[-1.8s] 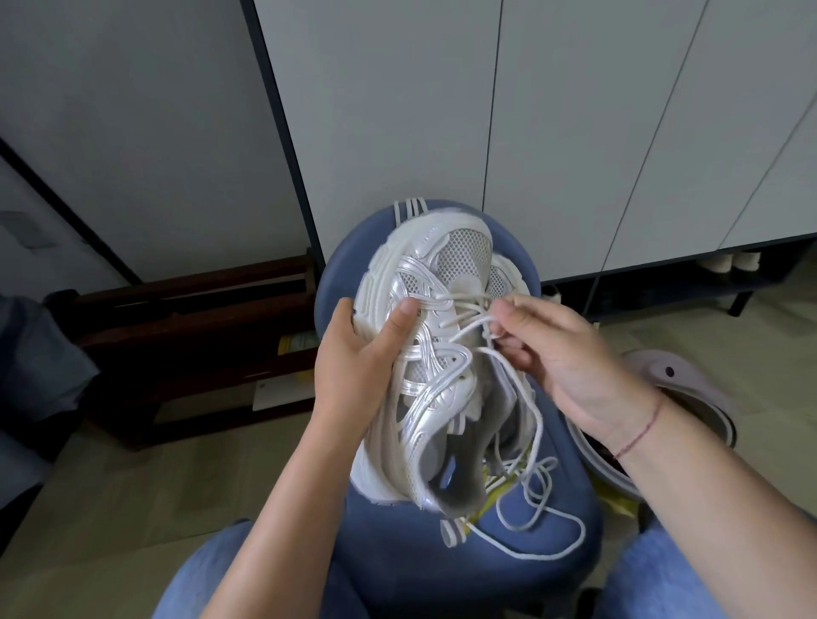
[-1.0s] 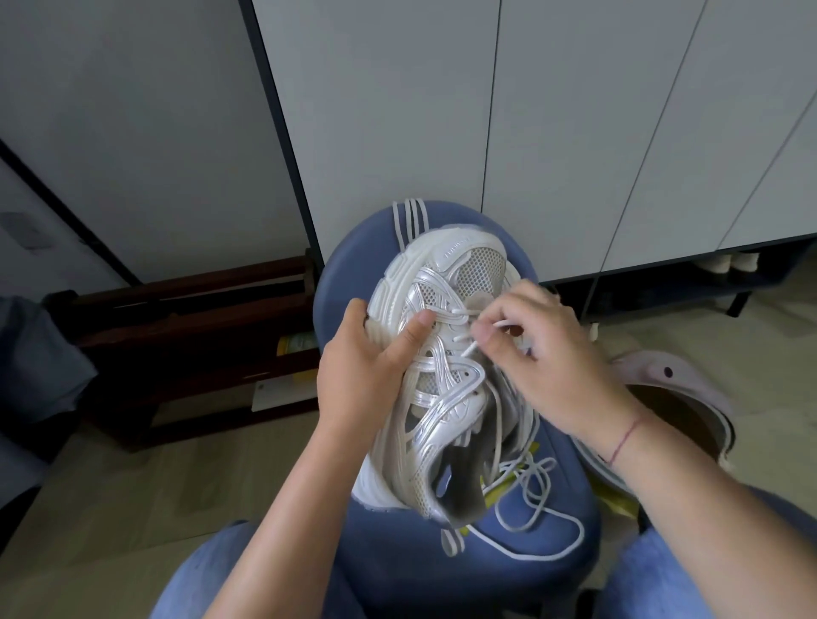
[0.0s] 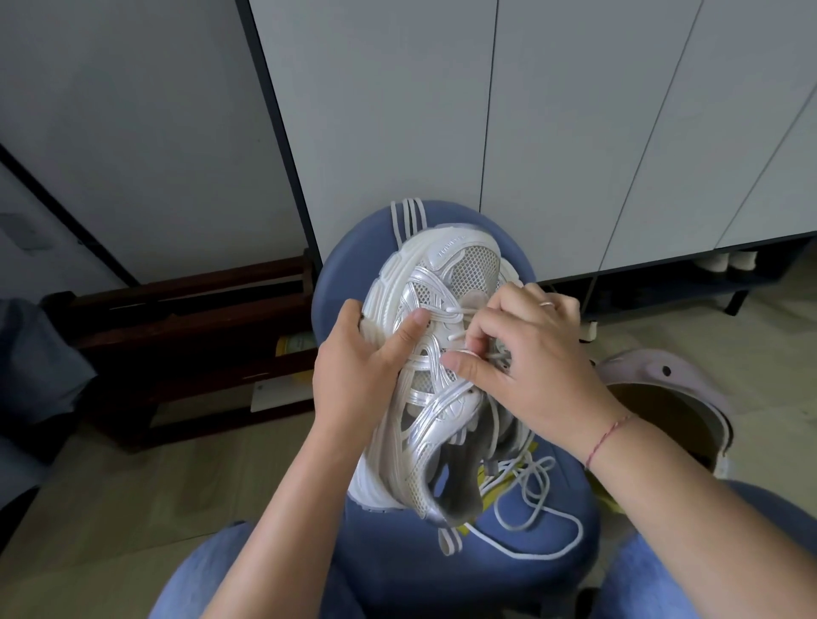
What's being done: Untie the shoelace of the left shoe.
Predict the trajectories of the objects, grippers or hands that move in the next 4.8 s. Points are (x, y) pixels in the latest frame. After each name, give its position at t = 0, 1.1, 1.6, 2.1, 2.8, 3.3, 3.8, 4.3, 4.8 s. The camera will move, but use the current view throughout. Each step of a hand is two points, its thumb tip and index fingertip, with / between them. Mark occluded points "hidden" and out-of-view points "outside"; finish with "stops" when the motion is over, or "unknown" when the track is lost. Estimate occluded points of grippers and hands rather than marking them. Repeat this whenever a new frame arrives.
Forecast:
white shoelace: (467, 347) (477, 330) (473, 342) (502, 331) (485, 328) (500, 327) (495, 322) (490, 325) (487, 326)
left hand: (424, 303)/(373, 336) (415, 301)/(368, 337) (424, 300)/(373, 332) (405, 292)/(370, 319) (419, 298)/(388, 324) (426, 301)/(390, 327) (413, 298)/(389, 317) stops
right hand: (441, 350)/(475, 356) (478, 305)/(493, 330) (451, 339)/(473, 348) (553, 275)/(560, 297) (485, 302)/(487, 323) (521, 299)/(513, 298) (558, 263)/(565, 289) (493, 296)/(490, 331) (498, 291)/(489, 342)

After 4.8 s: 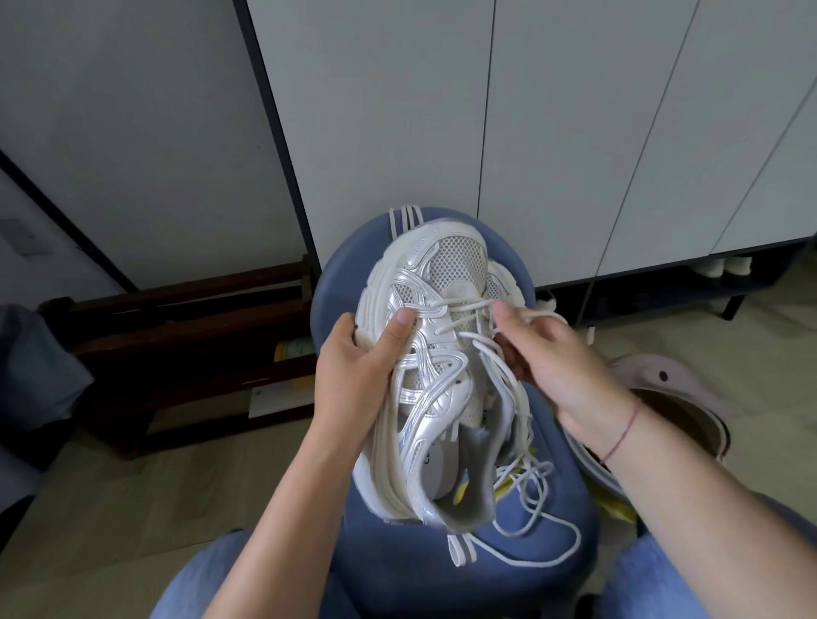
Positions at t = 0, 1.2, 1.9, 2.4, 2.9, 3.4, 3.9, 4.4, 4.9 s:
white and silver sneaker: (430, 373) (425, 371) (416, 369) (427, 382) (433, 386) (436, 389) (435, 389) (433, 386) (423, 380)
white shoelace: (484, 332) (487, 326) (500, 336) (458, 343) (487, 346) (480, 347) (470, 352) (494, 341) (492, 332)
left hand: (417, 307)/(391, 327) (408, 306)/(385, 327) (403, 300)/(372, 325) (423, 317)/(370, 345) (429, 321)/(371, 352) (436, 327)/(374, 353) (434, 327)/(373, 352) (431, 322)/(371, 351) (419, 316)/(361, 348)
right hand: (494, 298)/(486, 348) (558, 274)/(554, 307) (566, 288)/(565, 317) (457, 338)/(458, 343) (478, 320)/(508, 350) (449, 337)/(477, 360) (466, 330)/(479, 347) (516, 306)/(515, 316) (527, 287)/(536, 319)

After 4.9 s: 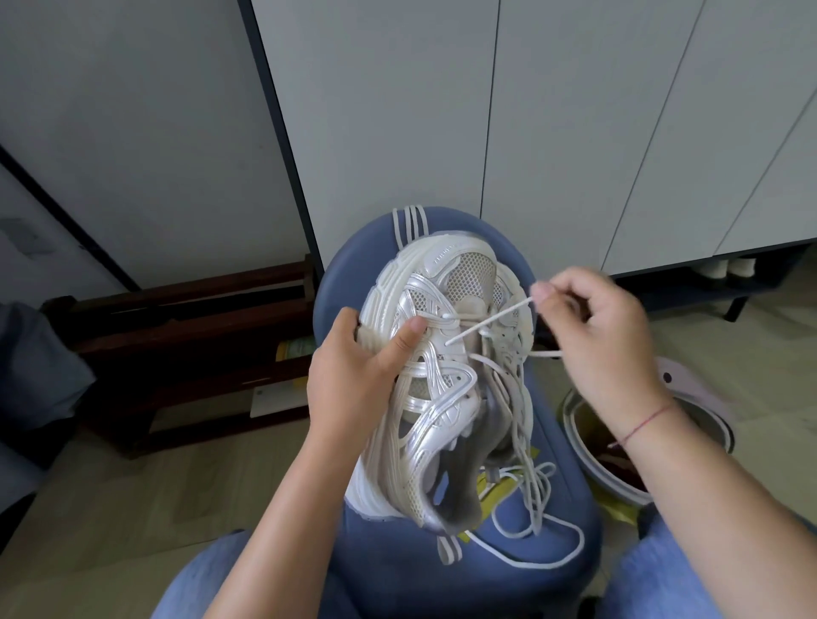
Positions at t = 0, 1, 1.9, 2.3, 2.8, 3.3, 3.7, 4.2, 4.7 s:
white and silver sneaker: (428, 380) (437, 387) (441, 386) (438, 387) (439, 381) (443, 391) stops
white shoelace: (497, 332) (497, 347) (520, 318) (482, 340) (498, 334) (482, 332) (492, 336) (480, 333) (497, 330)
left hand: (424, 316)/(365, 348) (432, 322)/(374, 349) (436, 323)/(379, 352) (435, 324)/(375, 351) (426, 313)/(377, 352) (437, 324)/(389, 355) (445, 327)/(380, 353) (456, 335)/(388, 354) (444, 328)/(382, 354)
right hand: (532, 287)/(541, 320) (506, 308)/(509, 307) (582, 264)/(576, 290) (457, 342)/(482, 352) (500, 315)/(497, 314) (478, 324)/(483, 317) (480, 305)/(492, 335) (469, 322)/(493, 344) (504, 305)/(499, 316)

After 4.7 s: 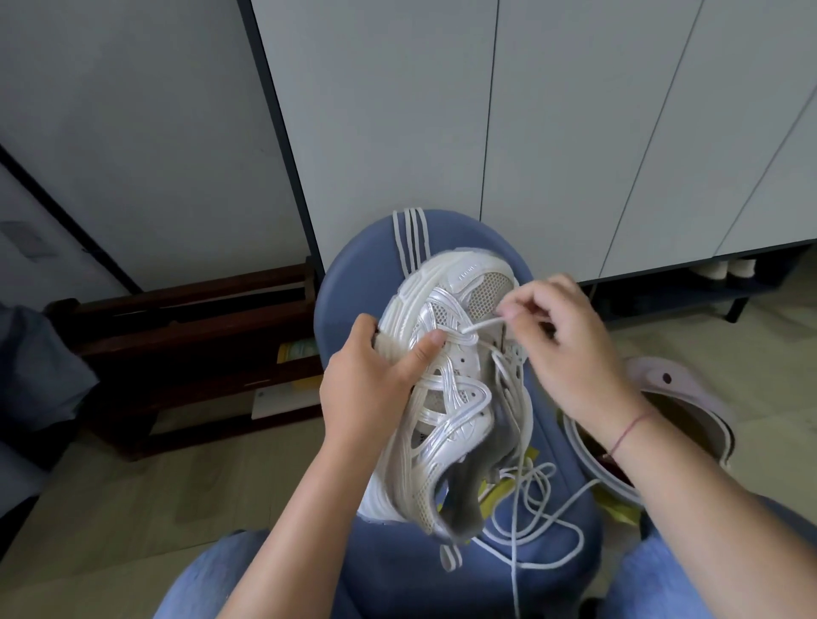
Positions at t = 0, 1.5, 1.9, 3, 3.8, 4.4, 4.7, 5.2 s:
white and silver sneaker: (442, 391) (442, 393) (438, 391) (442, 393) (433, 376) (433, 375) (414, 370) (431, 375)
white shoelace: (495, 332) (484, 332) (500, 332) (483, 336) (491, 341) (509, 355) (533, 330) (522, 355)
left hand: (443, 329)/(382, 356) (447, 334)/(384, 354) (439, 331)/(376, 355) (446, 335)/(387, 355) (403, 312)/(398, 332) (403, 311)/(401, 328) (385, 308)/(384, 325) (403, 312)/(399, 328)
right hand: (503, 306)/(498, 317) (479, 313)/(493, 336) (530, 291)/(531, 303) (460, 331)/(487, 334) (495, 294)/(494, 333) (519, 281)/(513, 306) (548, 271)/(543, 286) (516, 284)/(507, 304)

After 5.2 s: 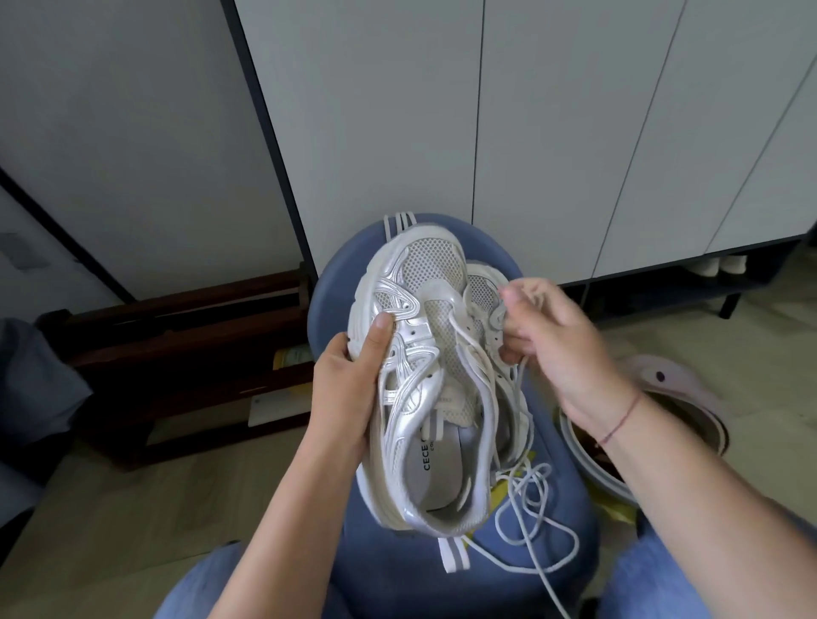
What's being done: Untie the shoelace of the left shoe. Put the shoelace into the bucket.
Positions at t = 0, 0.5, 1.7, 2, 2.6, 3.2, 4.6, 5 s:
white and silver sneaker: (424, 379) (407, 372) (431, 391) (419, 381) (425, 384) (393, 360) stops
white shoelace: (513, 357) (565, 310) (554, 331) (581, 304) (529, 320) (490, 376) (522, 336) (524, 375)
left hand: (394, 317)/(391, 333) (376, 313)/(373, 327) (412, 328)/(398, 346) (392, 316)/(385, 351) (396, 320)/(391, 343) (353, 315)/(367, 324) (504, 368)/(521, 390) (445, 342)/(453, 371)
right hand: (506, 287)/(498, 306) (573, 261)/(573, 275) (526, 328)/(527, 338) (581, 260)/(579, 285) (494, 293)/(494, 327) (440, 344)/(453, 365) (523, 272)/(521, 285) (488, 387)/(487, 392)

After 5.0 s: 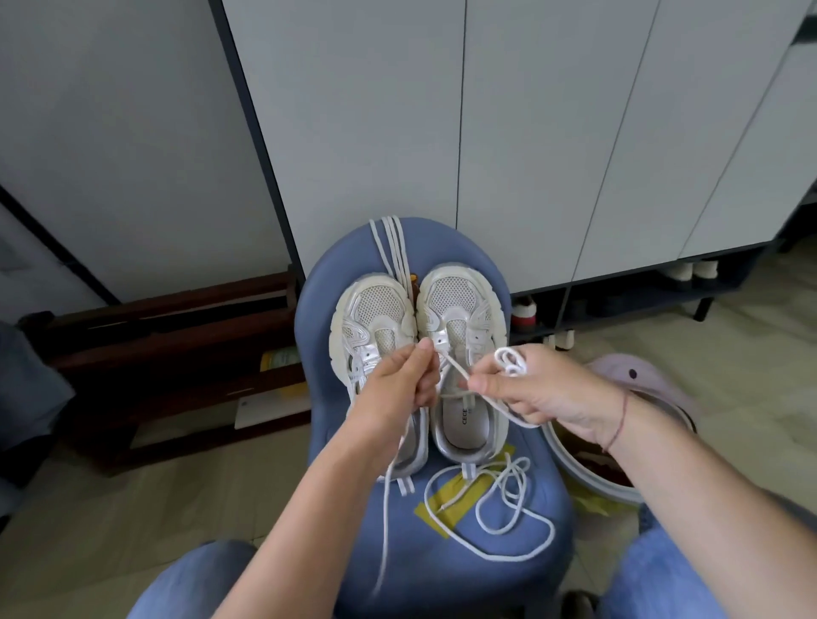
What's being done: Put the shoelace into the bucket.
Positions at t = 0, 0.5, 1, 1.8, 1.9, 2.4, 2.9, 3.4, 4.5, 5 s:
white shoelace: (500, 370) (516, 351) (529, 341) (574, 440) (588, 474) (595, 554) (568, 513) (591, 496) (578, 480) (579, 475)
white shoelace: (495, 505) (495, 505) (495, 505) (495, 505) (495, 505) (495, 492) (516, 504) (538, 488) (553, 502) (548, 508)
left hand: (427, 340)/(435, 367) (437, 347)/(447, 378) (433, 347)/(443, 375) (501, 447)/(513, 466) (533, 498)/(527, 493) (515, 524)/(516, 519) (553, 518)/(526, 462) (545, 503)/(525, 451) (506, 446)/(497, 488) (515, 448)/(511, 491)
right hand: (466, 381)/(466, 386) (511, 312)/(512, 331) (528, 298)/(506, 304) (542, 406)/(540, 420) (558, 434)/(559, 451) (554, 502)/(573, 535) (531, 477)/(518, 479) (566, 449)/(552, 479) (545, 455)/(533, 475) (539, 457)/(535, 476)

